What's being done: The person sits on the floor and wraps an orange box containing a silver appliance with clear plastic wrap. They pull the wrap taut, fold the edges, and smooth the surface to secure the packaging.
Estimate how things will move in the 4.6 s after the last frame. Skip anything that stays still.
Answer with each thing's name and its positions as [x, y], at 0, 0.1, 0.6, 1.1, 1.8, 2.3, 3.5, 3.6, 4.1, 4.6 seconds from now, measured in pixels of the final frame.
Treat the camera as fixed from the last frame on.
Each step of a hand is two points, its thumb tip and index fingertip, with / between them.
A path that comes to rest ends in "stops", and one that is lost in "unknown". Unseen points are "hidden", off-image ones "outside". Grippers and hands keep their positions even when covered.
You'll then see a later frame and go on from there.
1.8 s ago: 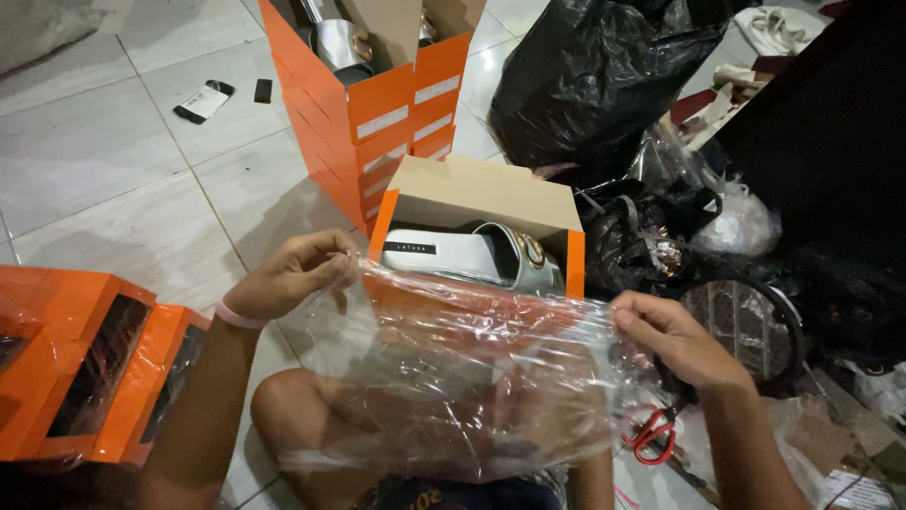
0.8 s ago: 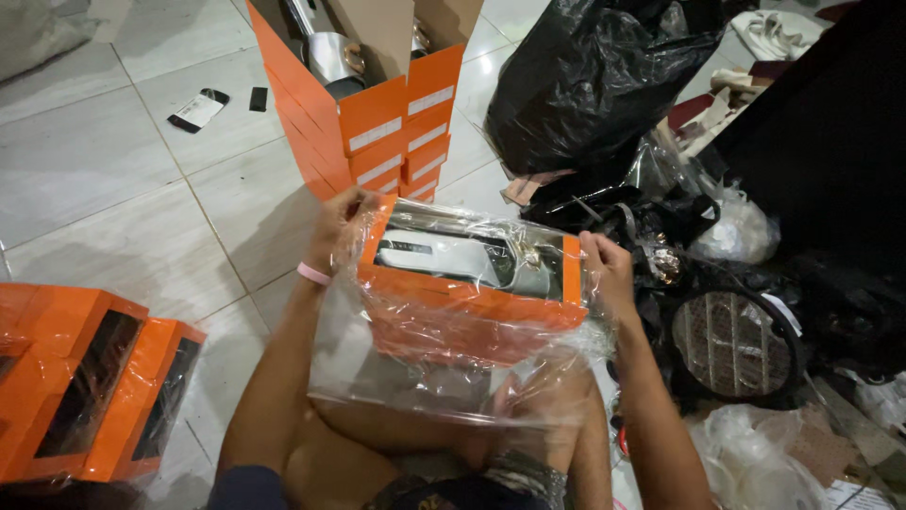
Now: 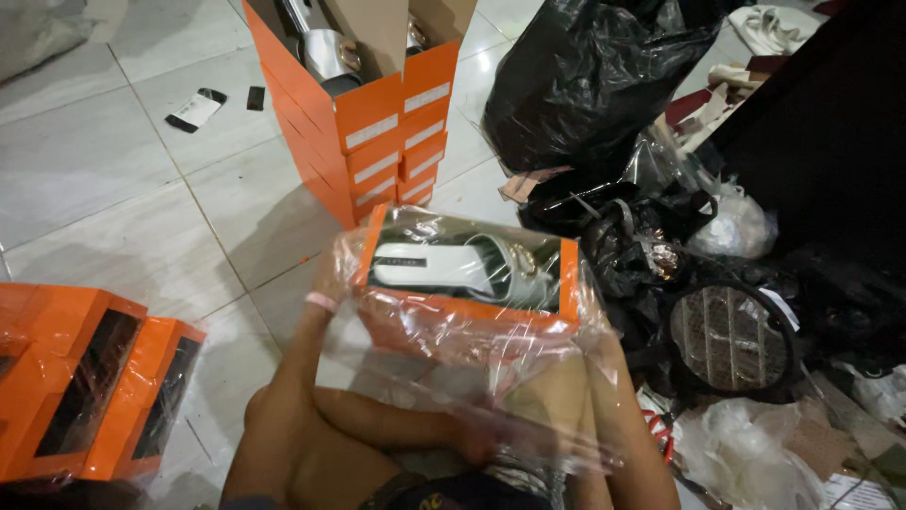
clear plastic bag: [474, 326] [472, 327] [465, 322] [461, 323] [487, 205] [487, 231] [472, 244] [476, 239] [481, 240] [486, 240]
left hand: [367, 235]/[372, 228] [366, 237]/[368, 229] [353, 296]/[367, 296] [365, 302]/[327, 273] [323, 200]/[365, 195] [380, 247]/[384, 241] [352, 289]/[353, 292] [356, 287]/[358, 285] [362, 268]/[364, 262] [361, 279]/[355, 277]
right hand: [585, 336]/[556, 332] [580, 333]/[553, 328] [561, 350]/[543, 331] [560, 339]/[589, 319] [595, 248]/[581, 232] [556, 284]/[549, 281] [577, 313]/[577, 289] [596, 316]/[587, 282] [584, 315]/[591, 273] [562, 309]/[574, 305]

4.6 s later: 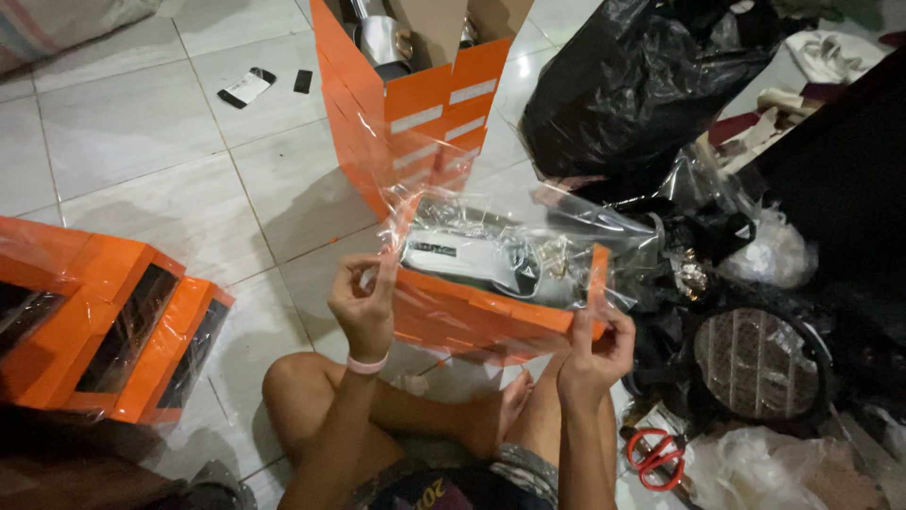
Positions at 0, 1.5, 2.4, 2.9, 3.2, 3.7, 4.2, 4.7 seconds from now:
clear plastic bag: [515, 238] [510, 231] [535, 208] [513, 226] stops
left hand: [389, 262]/[383, 260] [392, 282]/[395, 267] [364, 143]/[371, 124] [392, 271]/[420, 264] [387, 272]/[385, 251] [382, 258]/[386, 251] [397, 254]/[398, 249] [416, 260]/[419, 252]
right hand: [583, 315]/[596, 313] [596, 321]/[562, 303] [681, 249]/[688, 233] [577, 304]/[554, 292] [597, 310]/[584, 291] [597, 312]/[609, 303] [576, 306]/[599, 302] [430, 298]/[434, 270]

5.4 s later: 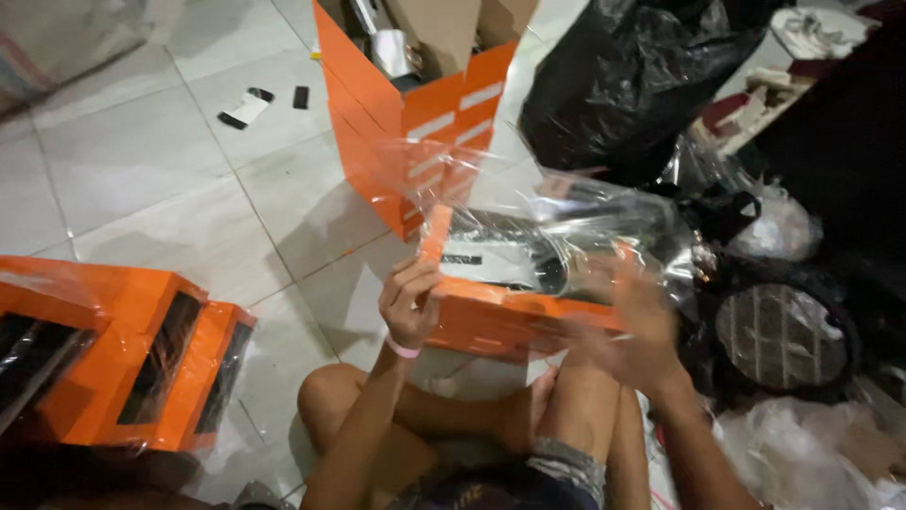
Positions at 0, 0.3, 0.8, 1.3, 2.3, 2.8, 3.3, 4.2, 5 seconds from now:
clear plastic bag: [535, 234] [531, 232] [522, 234] [527, 225] [556, 217] [533, 216] [536, 252] [514, 256] [520, 256]
left hand: [441, 283]/[431, 272] [427, 294]/[413, 269] [414, 285]/[427, 278] [416, 277]/[423, 275] [351, 229]/[342, 178] [367, 258]/[375, 224] [430, 293]/[431, 271] [421, 295]/[425, 296] [435, 257]/[440, 249]
right hand: [584, 321]/[594, 277] [624, 308]/[592, 293] [585, 307]/[572, 306] [568, 310]/[563, 298] [727, 246]/[702, 228] [688, 280]/[655, 251] [607, 315]/[594, 308] [576, 293]/[568, 287] [577, 298]/[561, 287]

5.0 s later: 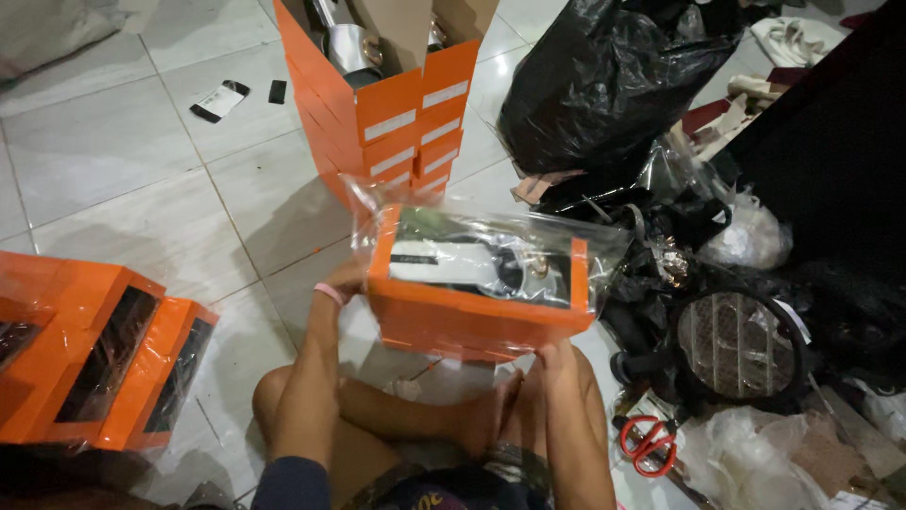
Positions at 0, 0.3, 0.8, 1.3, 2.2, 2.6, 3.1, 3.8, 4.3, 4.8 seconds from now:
clear plastic bag: [488, 258] [482, 253] [485, 253] [493, 215] [500, 253] [499, 249] [502, 246] [502, 249] [493, 263] [495, 251]
left hand: [402, 257]/[409, 250] [391, 229]/[404, 216] [376, 243]/[407, 242] [333, 137]/[342, 126] [389, 299]/[391, 301] [389, 309]/[395, 309] [386, 313]/[392, 318] [396, 261]/[402, 266] [395, 288]/[401, 292] [380, 282]/[376, 286]
right hand: [544, 301]/[531, 291] [540, 339]/[538, 318] [549, 321]/[524, 317] [634, 220]/[636, 208] [522, 304]/[517, 307] [518, 324]/[511, 336] [517, 338]/[507, 337] [512, 291]/[513, 278] [518, 325]/[509, 320] [527, 317]/[519, 321]

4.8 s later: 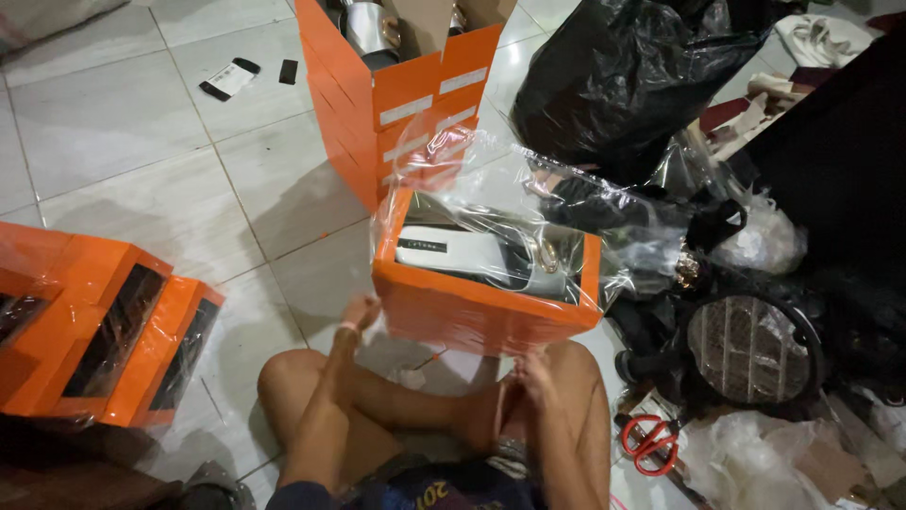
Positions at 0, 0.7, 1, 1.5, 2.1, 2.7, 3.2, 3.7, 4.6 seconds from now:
left hand: [387, 271]/[383, 275] [353, 139]/[340, 134] [345, 257]/[366, 234] [404, 294]/[415, 292] [367, 131]/[372, 113] [398, 294]/[413, 289] [364, 277]/[373, 265] [382, 251]/[379, 249] [384, 269]/[376, 270]
right hand: [533, 312]/[524, 315] [697, 220]/[684, 221] [587, 299]/[565, 293] [535, 310]/[509, 309] [708, 241]/[691, 238] [543, 322]/[511, 318] [570, 338]/[553, 320] [604, 309]/[613, 302] [605, 315]/[608, 316]

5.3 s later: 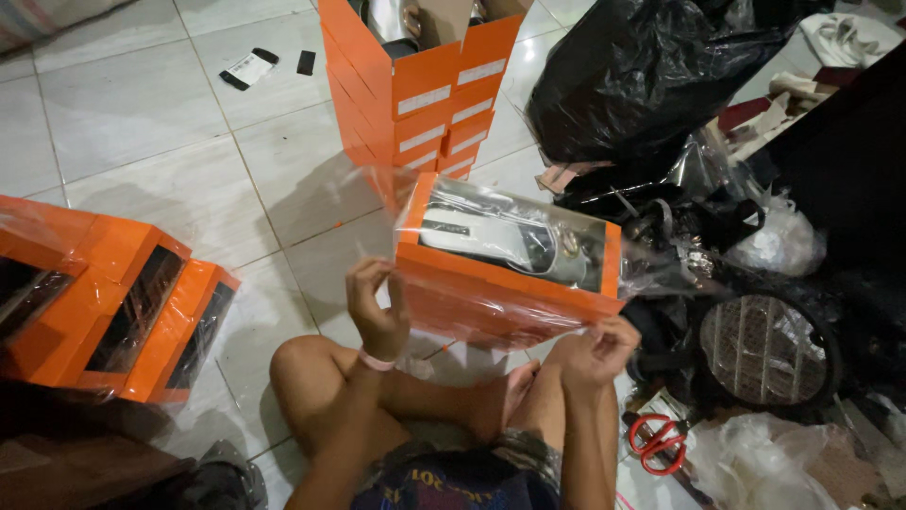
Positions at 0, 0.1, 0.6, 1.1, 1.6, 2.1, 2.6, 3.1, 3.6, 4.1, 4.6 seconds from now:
stack of orange shoe boxes: [507, 264] [507, 264] [507, 264] [507, 264] [507, 264] [507, 264] [507, 264] [507, 264] [504, 273] [516, 229] [498, 252]
clear plastic bag: [515, 252] [516, 248] [516, 248] [512, 252] [510, 264] [512, 258] [510, 257] [512, 261] [507, 276] [518, 228] [492, 260]
left hand: [395, 270]/[388, 267] [395, 261]/[388, 251] [413, 244]/[409, 239] [374, 273]/[389, 250] [408, 291]/[414, 284] [386, 243]/[385, 220] [390, 189]/[394, 178] [381, 267]/[391, 261] [415, 303]/[415, 306] [439, 297]/[401, 287] [409, 286]/[414, 277]
right hand: [590, 322]/[609, 323] [597, 326]/[627, 314] [596, 297]/[615, 291] [590, 316]/[587, 304] [532, 311]/[519, 306] [599, 314]/[589, 288] [619, 290]/[639, 264] [600, 323]/[579, 312] [526, 325]/[508, 328] [516, 332]/[515, 346] [525, 359]/[532, 352]

